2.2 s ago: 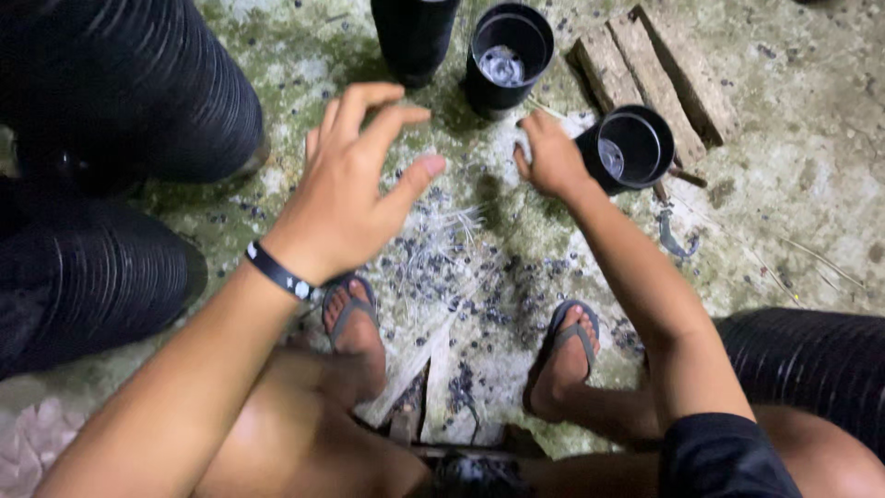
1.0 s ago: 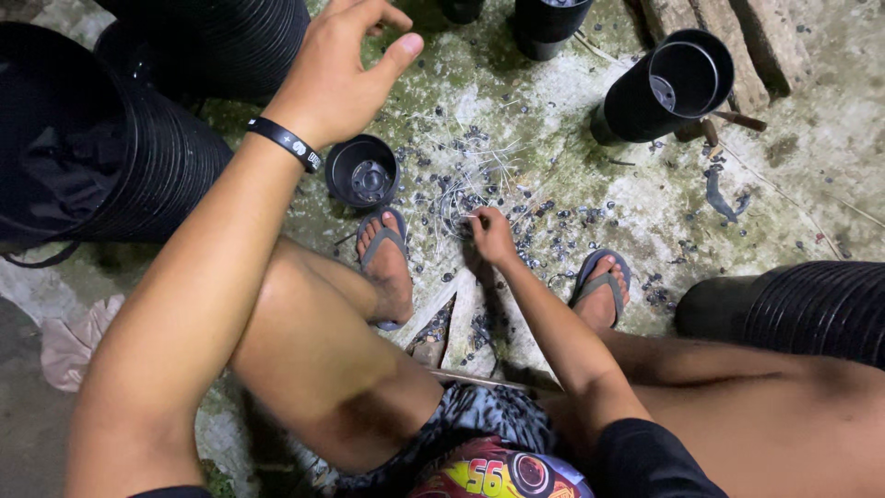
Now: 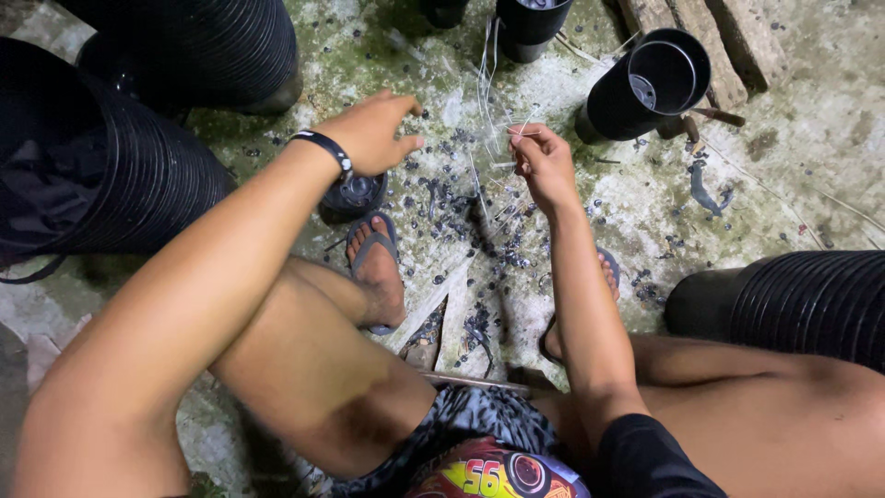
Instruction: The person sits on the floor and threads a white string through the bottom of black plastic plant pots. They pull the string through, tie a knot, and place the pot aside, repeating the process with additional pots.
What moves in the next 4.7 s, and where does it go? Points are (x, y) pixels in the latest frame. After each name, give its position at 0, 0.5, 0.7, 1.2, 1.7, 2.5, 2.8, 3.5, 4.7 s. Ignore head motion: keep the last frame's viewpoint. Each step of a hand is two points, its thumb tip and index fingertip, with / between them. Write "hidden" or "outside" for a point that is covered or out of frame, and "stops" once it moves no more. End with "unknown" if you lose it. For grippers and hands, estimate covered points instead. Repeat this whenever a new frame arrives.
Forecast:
tangled bundle of white strings: (488, 111) (489, 94) (487, 93) (465, 89) (458, 20) (534, 126) (548, 121) hidden (440, 180)
white looped string: hidden hidden hidden hidden hidden (468, 10) (447, 39) (457, 28) outside
left hand: (420, 142)/(413, 110) (436, 136)/(445, 126) (439, 108)/(450, 124) (441, 116)/(442, 109) (419, 52)/(429, 48) (479, 145)/(489, 137) (434, 88)/(454, 32) (428, 49)/(442, 48) outside
right hand: (516, 140)/(511, 133) (533, 129)/(528, 120) (539, 131)/(532, 119) (545, 153)/(532, 142) (570, 143)/(575, 80) (536, 120)/(547, 98) (541, 121)/(549, 99) (535, 118)/(538, 94) (453, 157)/(451, 149)

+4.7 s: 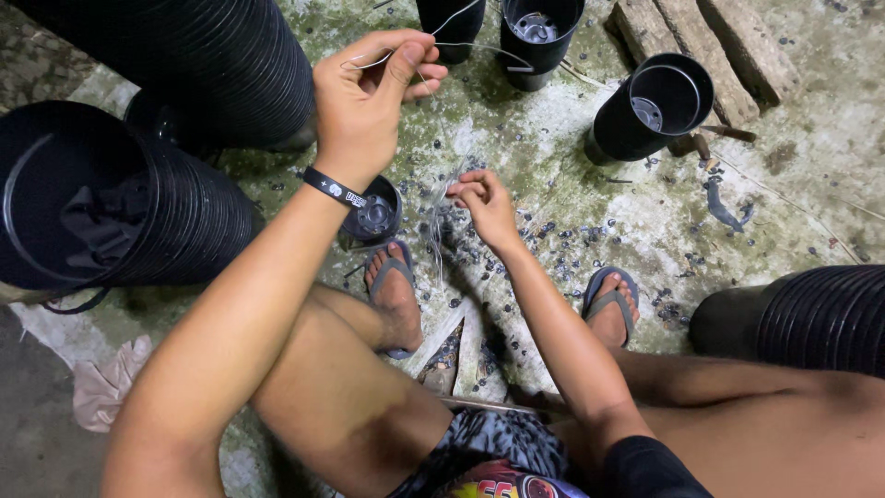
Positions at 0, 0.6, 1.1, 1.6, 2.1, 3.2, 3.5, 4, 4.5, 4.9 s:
tangled bundle of white strings: (445, 214) (457, 192) (494, 172) (496, 163) (408, 280) stops
white looped string: (426, 41) (412, 36) (415, 41) (418, 41) (403, 41) (432, 81) (384, 74) (413, 41) (468, 99) (448, 85)
left hand: (415, 47)/(428, 37) (397, 38)/(411, 29) (400, 51)/(403, 33) (405, 49)/(409, 33) (400, 53)/(408, 31) (460, 167)/(463, 162) (443, 145)/(450, 137) (440, 129)/(453, 86) (481, 121)/(493, 127) (459, 88)/(468, 104)
right hand: (462, 187)/(460, 179) (459, 185)/(455, 173) (472, 177)/(469, 168) (472, 178)/(471, 167) (560, 160)/(562, 158) (492, 196)/(512, 208) (504, 190)/(521, 209) (527, 177)/(532, 203) (496, 173)/(485, 182) (469, 177)/(466, 176)

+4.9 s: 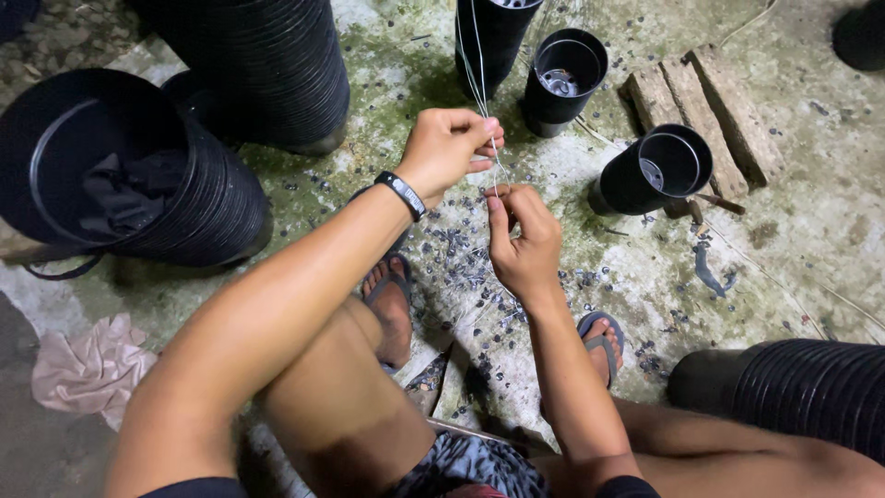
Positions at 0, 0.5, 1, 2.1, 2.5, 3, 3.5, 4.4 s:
white looped string: (485, 113) (476, 100) (433, 101) (427, 140) (440, 127) (485, 162) (519, 209) (617, 202)
left hand: (492, 118)/(497, 134) (478, 86)/(484, 98) (406, 23)/(418, 34) (344, 6)/(358, 18) (348, 20)/(352, 26) (364, 47)/(356, 48) (364, 56)/(354, 59) (419, 156)/(430, 110)
right hand: (494, 199)/(491, 197) (489, 198)/(488, 203) (474, 219)/(469, 231) (495, 244)/(488, 263) (531, 224)/(532, 243) (551, 218)/(547, 236) (539, 224)/(541, 247) (647, 186)/(662, 201)

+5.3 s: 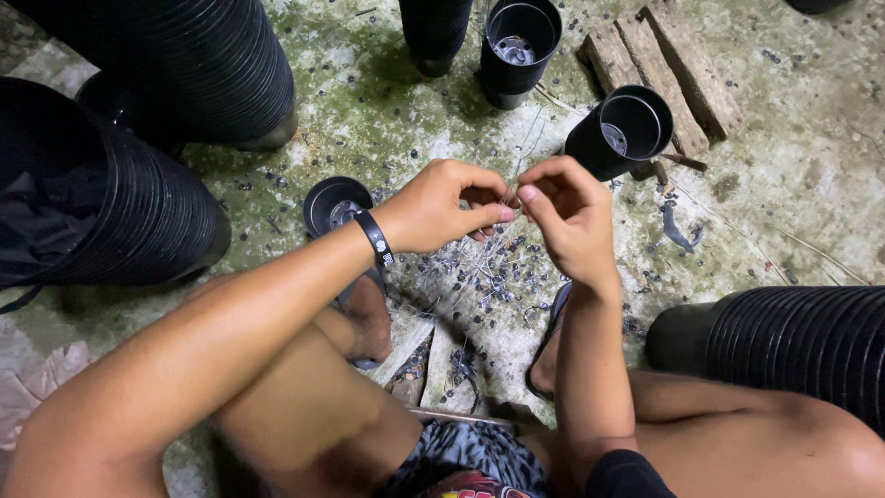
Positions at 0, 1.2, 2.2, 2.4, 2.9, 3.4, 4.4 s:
white looped string: (517, 187) (512, 200) (497, 159) (495, 159) (498, 155) (499, 154) (519, 150)
left hand: (508, 218)/(507, 214) (494, 208)/(512, 205) (488, 174)/(491, 174) (481, 170)/(487, 165) (481, 170)/(489, 158) (481, 168)/(494, 154) (478, 162)/(491, 157)
right hand: (524, 190)/(527, 178) (523, 189)/(525, 193) (491, 191)/(500, 189) (492, 193)/(498, 192) (500, 191)/(504, 190) (492, 201)/(492, 190) (536, 179)/(539, 179)

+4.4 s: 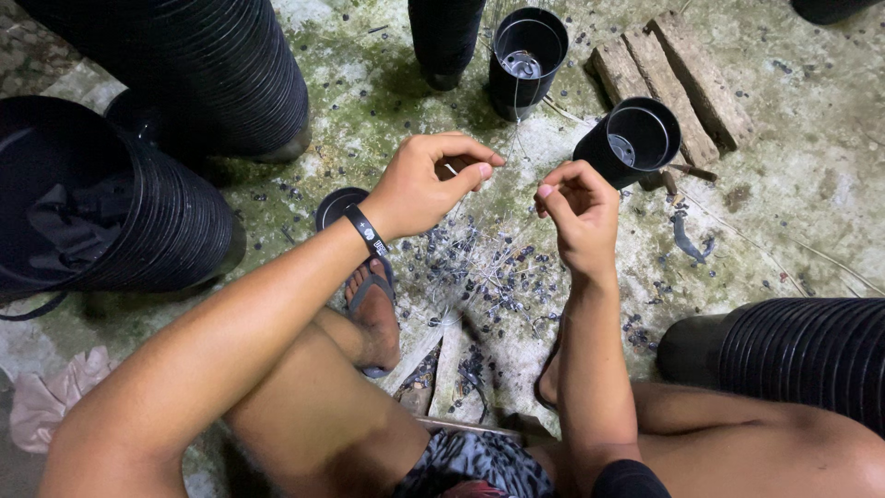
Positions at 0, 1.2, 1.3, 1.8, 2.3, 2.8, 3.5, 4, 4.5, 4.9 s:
white looped string: (526, 159) (506, 158) (506, 159) (503, 155) (499, 146) (497, 145) (490, 144) (481, 142) (497, 147) (497, 157)
right hand: (543, 188)/(546, 188) (524, 201)/(515, 189) (519, 207)/(513, 194) (503, 212)/(505, 208) (515, 199)/(517, 188) (517, 198)/(516, 196) (490, 220)/(491, 219) (504, 208)/(508, 207) (497, 216)/(500, 215) (498, 222)/(497, 221)

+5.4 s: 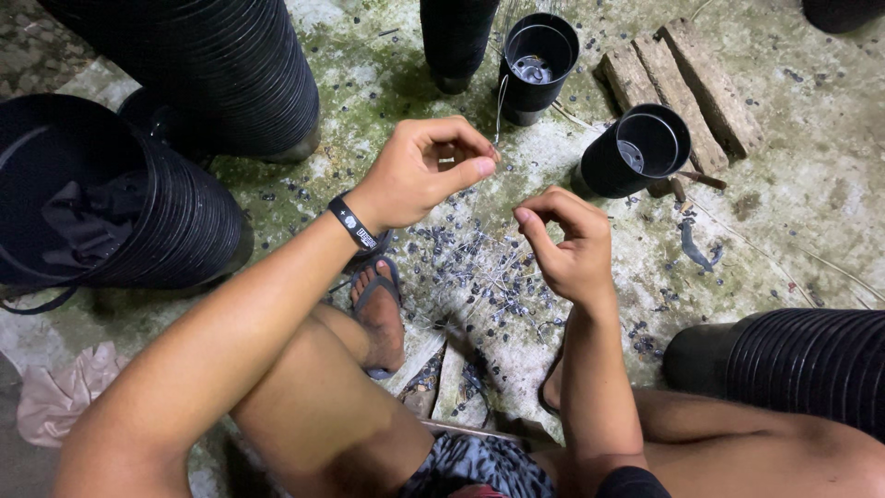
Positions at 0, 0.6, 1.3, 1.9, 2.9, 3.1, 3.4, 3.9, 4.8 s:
white looped string: (496, 144) (497, 140) (490, 132) (489, 134) (485, 171) (486, 172) (500, 180) (511, 175) (503, 171)
left hand: (488, 167)/(491, 157) (488, 164)/(498, 151) (484, 145)/(492, 142) (481, 143)/(489, 147) (488, 196)/(488, 189) (487, 196)/(488, 190) (498, 203)/(500, 194) (485, 195)/(508, 186) (500, 203)/(503, 195)
right hand: (520, 211)/(521, 215) (514, 209)/(516, 202) (490, 226)/(493, 226) (526, 207)/(531, 205) (515, 256)/(518, 254) (516, 260)/(514, 254) (509, 258)/(505, 249) (509, 249)/(509, 249) (503, 239)/(503, 239)

